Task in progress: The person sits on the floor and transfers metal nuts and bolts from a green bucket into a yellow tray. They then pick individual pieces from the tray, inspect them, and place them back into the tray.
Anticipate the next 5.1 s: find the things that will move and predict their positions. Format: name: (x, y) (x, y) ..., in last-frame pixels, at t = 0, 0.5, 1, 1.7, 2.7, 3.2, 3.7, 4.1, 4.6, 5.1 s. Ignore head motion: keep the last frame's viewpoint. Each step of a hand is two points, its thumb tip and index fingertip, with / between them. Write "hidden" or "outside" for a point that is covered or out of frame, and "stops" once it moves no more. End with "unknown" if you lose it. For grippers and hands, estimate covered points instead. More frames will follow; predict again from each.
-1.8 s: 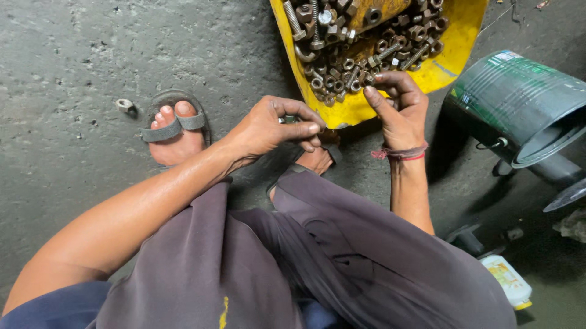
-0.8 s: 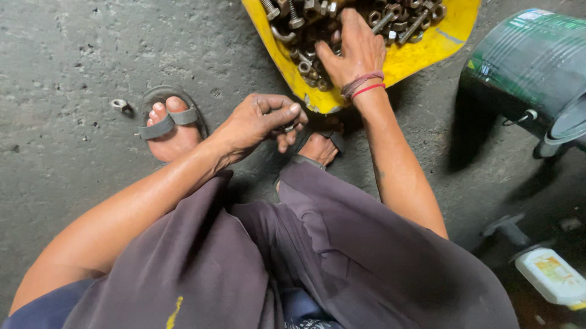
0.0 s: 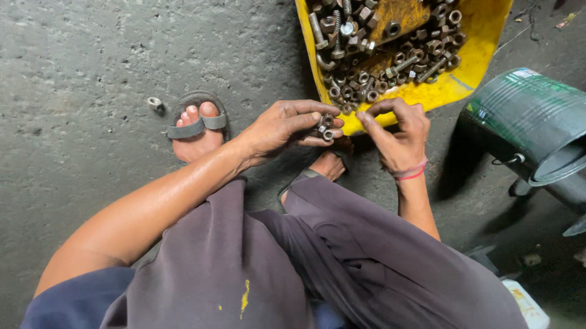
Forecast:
handful of small metal nuts: (324, 128) (321, 129) (309, 130) (301, 151) (305, 148) (303, 148) (303, 144) (307, 142) (304, 134) (300, 137)
small shiny hex nut: (358, 113) (333, 139) (333, 139) hidden hidden hidden hidden hidden hidden hidden
left hand: (318, 116)/(336, 112) (316, 119)/(334, 117) (325, 138)/(336, 128) (306, 138)/(307, 151) (312, 134)/(312, 146) (310, 134)/(310, 145) (309, 130)/(311, 141) (313, 129)/(315, 140) (316, 120)/(318, 132) (309, 122)/(311, 134)
right hand: (359, 117)/(370, 112) (336, 147)/(339, 138) (335, 146)/(343, 128) (381, 99)/(382, 71) (343, 97)/(357, 76) (342, 95)/(358, 72) (361, 97)/(373, 86) (388, 88)/(402, 76) (391, 67)/(407, 56) (387, 63)/(402, 56)

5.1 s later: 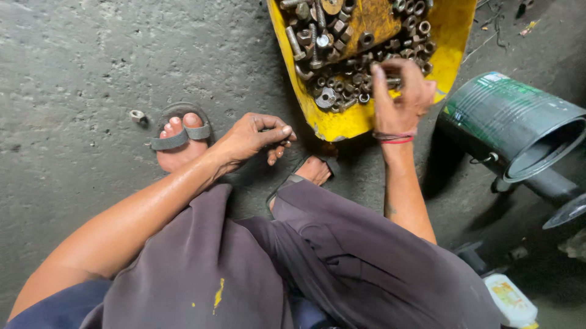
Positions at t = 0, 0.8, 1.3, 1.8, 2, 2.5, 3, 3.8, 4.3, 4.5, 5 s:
handful of small metal nuts: (282, 143) (286, 148) (285, 144) (291, 144) (293, 147) (296, 153) (291, 151) (292, 145) (295, 145) (290, 142) (287, 141)
green hex nut: hidden hidden (355, 102) (366, 101) (330, 131) (279, 147) (273, 145) (274, 141) (275, 139) (271, 137) (267, 137)
left hand: (291, 129)/(293, 141) (291, 135)/(294, 145) (292, 130)/(297, 139) (298, 131)/(304, 140) (298, 128)/(307, 144) (300, 155)/(307, 152) (294, 154)/(302, 148) (296, 149)/(303, 144) (297, 148)/(304, 143) (294, 146)/(301, 141) (291, 146)/(298, 140)
right hand: (362, 71)/(376, 64) (333, 90)/(347, 78) (351, 113)/(358, 95) (363, 112)/(364, 96) (335, 137)/(335, 128) (337, 107)/(349, 101) (324, 91)/(334, 74) (361, 78)/(366, 72) (378, 69)/(388, 67) (365, 87)/(376, 86) (356, 92)/(380, 66)

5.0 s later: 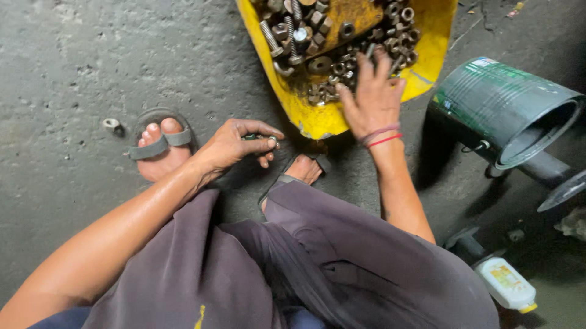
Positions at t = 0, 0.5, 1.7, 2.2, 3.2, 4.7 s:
steel U-bolt: (283, 70) (283, 70) (343, 14) hidden hidden hidden
handful of large bolts: (285, 39) (285, 39) (285, 39) outside (296, 16) (296, 16)
left hand: (275, 144)/(282, 138) (279, 139)/(286, 134) (280, 137)/(287, 133) (277, 141)/(285, 137) (276, 142)/(283, 137) (278, 131)/(293, 128)
right hand: (339, 85)/(363, 56) (307, 70)/(322, 37) (288, 62)/(324, 48) (328, 4)/outside (328, 85)/(356, 51) (343, 93)/(354, 82)

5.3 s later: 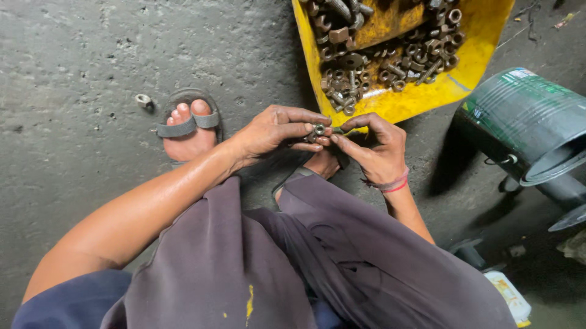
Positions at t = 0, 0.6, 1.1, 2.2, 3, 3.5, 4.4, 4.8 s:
handful of small metal nuts: (316, 133) (321, 132) (308, 135) (291, 144) (296, 141) (295, 138) (290, 142) (295, 144)
green hex nut: hidden (294, 125) (325, 126) hidden hidden hidden hidden hidden
left hand: (311, 126)/(327, 122) (315, 133)/(328, 125) (305, 111)/(329, 119) (298, 133)/(306, 137) (302, 131)/(309, 137) (302, 128)/(310, 134) (300, 132)/(307, 137) (305, 132)/(312, 138)
right hand: (338, 137)/(347, 126) (342, 141)/(350, 131) (338, 143)/(345, 134) (386, 103)/(393, 71) (371, 71)/(390, 58) (370, 81)/(389, 69) (368, 56)/(397, 39) (365, 56)/(391, 43)

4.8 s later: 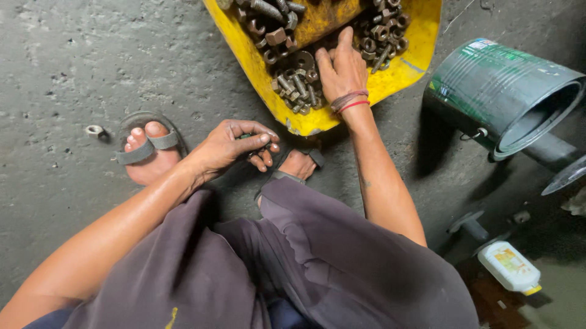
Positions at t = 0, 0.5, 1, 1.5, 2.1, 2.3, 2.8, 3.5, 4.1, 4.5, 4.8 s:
handful of small metal nuts: (260, 149) (259, 143) (260, 146) (255, 144) (262, 141) (260, 141) (264, 142) (259, 139) (274, 145) (274, 150) (269, 157)
small silver hex nut: hidden hidden hidden hidden hidden hidden hidden (362, 52) (360, 81) (286, 137) hidden
left hand: (268, 134)/(278, 139) (266, 131)/(276, 135) (268, 133)/(277, 138) (262, 132)/(273, 136) (268, 128)/(278, 132) (267, 129)/(277, 133) (270, 130)/(280, 134) (265, 126)/(276, 129) (279, 134)/(290, 136) (277, 129)/(292, 146) (278, 139)/(285, 153)
right hand: (320, 49)/(345, 31) (329, 49)/(340, 45) (319, 47)/(341, 36) (306, 84)/(321, 71) (345, 90)/(351, 65) (338, 81)/(346, 61) (335, 42)/(361, 23) (356, 56)/(368, 44) (355, 88)/(371, 77) (309, 138)/(312, 120) (312, 45)/(353, 13)

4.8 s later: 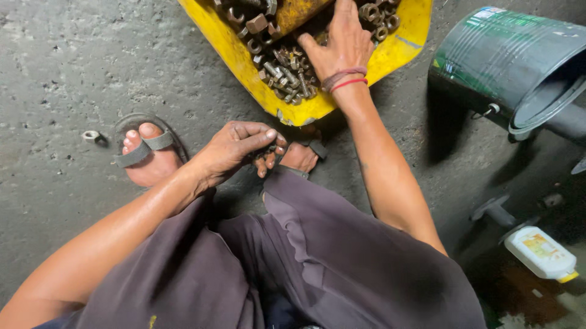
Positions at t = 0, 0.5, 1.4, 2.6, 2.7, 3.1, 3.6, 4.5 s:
handful of small metal nuts: (265, 150) (267, 144) (281, 124) (281, 145) (280, 143) (280, 140) (273, 139) (243, 144)
small rusty hex nut: hidden (333, 29) (361, 65) hidden hidden hidden hidden hidden
small brown hex nut: hidden hidden hidden (331, 32) (335, 34) (341, 58) hidden hidden
left hand: (272, 131)/(282, 145) (271, 128)/(283, 139) (281, 101)/(303, 117) (290, 125)/(298, 140) (289, 124)/(297, 140) (288, 122)/(297, 137) (282, 123)/(291, 135) (256, 124)/(264, 137)
right hand: (301, 31)/outside (320, 26)/(334, 15) (363, 75)/(373, 59) (316, 28)/(331, 14) (324, 33)/(336, 22) (348, 55)/(356, 45) (312, 36)/(325, 31) (166, 138)/(167, 120)

